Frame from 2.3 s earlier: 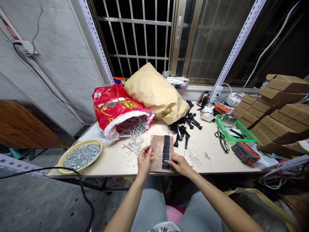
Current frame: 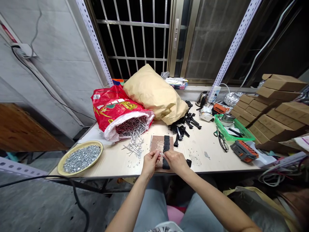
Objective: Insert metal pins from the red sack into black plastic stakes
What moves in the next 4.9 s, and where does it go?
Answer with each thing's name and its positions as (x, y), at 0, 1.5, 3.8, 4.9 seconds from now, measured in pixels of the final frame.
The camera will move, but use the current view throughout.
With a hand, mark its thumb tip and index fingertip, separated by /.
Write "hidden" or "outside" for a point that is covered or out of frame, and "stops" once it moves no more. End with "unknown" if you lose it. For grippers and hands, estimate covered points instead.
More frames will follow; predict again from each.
left hand: (160, 153)/(161, 152) (153, 152)/(154, 153) (133, 23)/(145, 43) (180, 135)/(182, 137)
right hand: (164, 155)/(166, 159) (172, 159)/(172, 161) (158, 156)/(131, 168) (187, 136)/(187, 131)

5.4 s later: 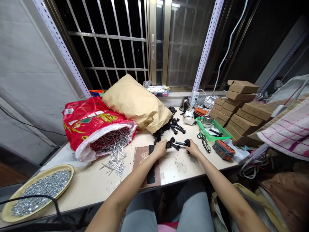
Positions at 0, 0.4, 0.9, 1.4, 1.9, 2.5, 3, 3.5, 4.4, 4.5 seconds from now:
bunch of black plastic stakes: (171, 144) (175, 149) (165, 153) (136, 160) (124, 172) (129, 169) (132, 173) (134, 173) (102, 185) (102, 185)
black plastic stake: (183, 143) (190, 146) (181, 148) (171, 150) (173, 157) stops
left hand: (166, 147)/(168, 145) (173, 147)/(175, 147) (169, 161)/(167, 154) (144, 164)/(143, 159) (132, 173)/(131, 169) (136, 172)/(135, 168) (143, 174)/(138, 165) (142, 176)/(138, 169) (110, 186)/(103, 180) (110, 186)/(102, 180)
right hand: (186, 147)/(187, 142) (193, 150)/(195, 145) (175, 158)/(167, 146) (171, 154)/(172, 143) (178, 159)/(177, 156) (138, 177)/(134, 165) (129, 188)/(124, 172) (136, 183)/(137, 161) (110, 157)/(114, 151) (109, 158)/(114, 151)

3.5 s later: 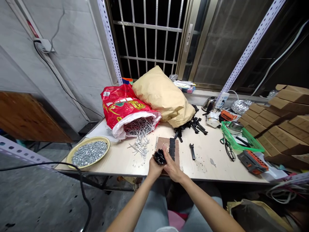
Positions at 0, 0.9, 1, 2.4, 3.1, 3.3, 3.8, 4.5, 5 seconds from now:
bunch of black plastic stakes: (160, 157) (133, 159) (133, 160) (116, 176) (128, 167) (131, 167) (130, 175) (127, 160) (127, 157)
metal pin: hidden hidden hidden (138, 146) (141, 143) (132, 159) (127, 168) hidden hidden
left hand: (166, 162)/(163, 154) (140, 162)/(134, 156) (140, 162)/(133, 155) (128, 171)/(115, 167) (133, 169)/(127, 159) (134, 168)/(129, 159) (134, 172)/(128, 165) (137, 162)/(130, 157) (137, 158)/(132, 155)
right hand: (165, 166)/(165, 147) (145, 138)/(147, 133) (144, 138)/(147, 134) (138, 149)/(138, 149) (145, 144)/(144, 145) (146, 156)/(144, 159) (136, 170)/(130, 173) unknown

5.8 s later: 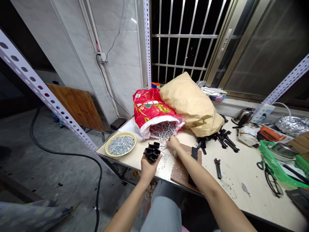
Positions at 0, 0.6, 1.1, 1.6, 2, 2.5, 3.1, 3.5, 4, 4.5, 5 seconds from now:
bunch of black plastic stakes: (153, 152) (156, 151) (154, 153) (152, 151) (156, 152) (170, 158) (185, 164) (183, 154) (182, 143) (182, 134) (185, 139)
metal pin: (167, 143) (167, 139) (155, 145) hidden hidden hidden hidden hidden hidden hidden hidden
metal pin: hidden hidden hidden hidden (172, 133) (174, 153) (198, 148) (204, 153) (208, 155) (209, 160) (210, 159)
left hand: (161, 155)/(156, 153) (161, 155)/(156, 150) (158, 155)/(154, 149) (161, 153)/(154, 149) (164, 156)/(158, 152) (179, 164)/(174, 156) (192, 167)/(185, 154) (191, 158)/(184, 149) (190, 150)/(184, 146) (191, 145)/(185, 138) (195, 149)/(190, 142)
right hand: (169, 142)/(169, 142) (171, 140)/(172, 139) (157, 144)/(155, 147) (168, 133)/(168, 134) (173, 135)/(172, 132) (178, 161)/(181, 163) (203, 155)/(198, 147) (210, 155)/(205, 150) (213, 158)/(209, 156) (214, 163)/(210, 162) (214, 160)/(210, 158)

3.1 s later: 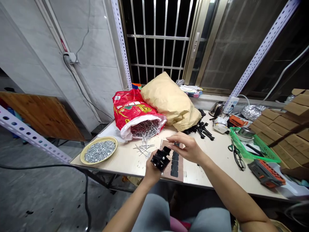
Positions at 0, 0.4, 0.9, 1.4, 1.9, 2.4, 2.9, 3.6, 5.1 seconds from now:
bunch of black plastic stakes: (161, 159) (160, 150) (158, 140) (157, 132) (160, 135) (167, 147) (169, 149) hidden (188, 145)
metal pin: (167, 141) (175, 145) (182, 147) (184, 151) (183, 151) (168, 140) (168, 140) hidden hidden
left hand: (167, 161)/(161, 150) (167, 153)/(161, 146) (166, 145)/(161, 142) (166, 140)/(161, 135) (169, 143)/(166, 137) (177, 153)/(171, 145) (178, 154)/(174, 148) unknown
right hand: (171, 147)/(166, 140) (180, 146)/(176, 143) (186, 149)/(184, 148) (187, 153)/(185, 153) (186, 151)/(184, 150) (171, 140)/(168, 141) (171, 140)/(169, 140) (186, 154)/(184, 142) (206, 171)/(200, 168)

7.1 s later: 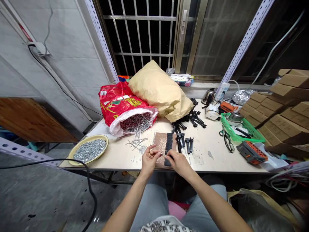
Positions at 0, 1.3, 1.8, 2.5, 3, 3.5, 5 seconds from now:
black plastic stake: (173, 159) (178, 163) hidden hidden hidden hidden hidden
black plastic stake: (188, 146) (188, 146) (188, 146) (186, 147) (172, 152) (173, 155) (186, 158)
left hand: (160, 153)/(156, 146) (151, 149)/(148, 144) (138, 147)/(135, 145) (143, 156)/(143, 156) (139, 152)/(141, 151) (146, 146)/(147, 146) (156, 149)/(156, 146)
right hand: (166, 156)/(168, 159) (173, 162)/(174, 164) unknown

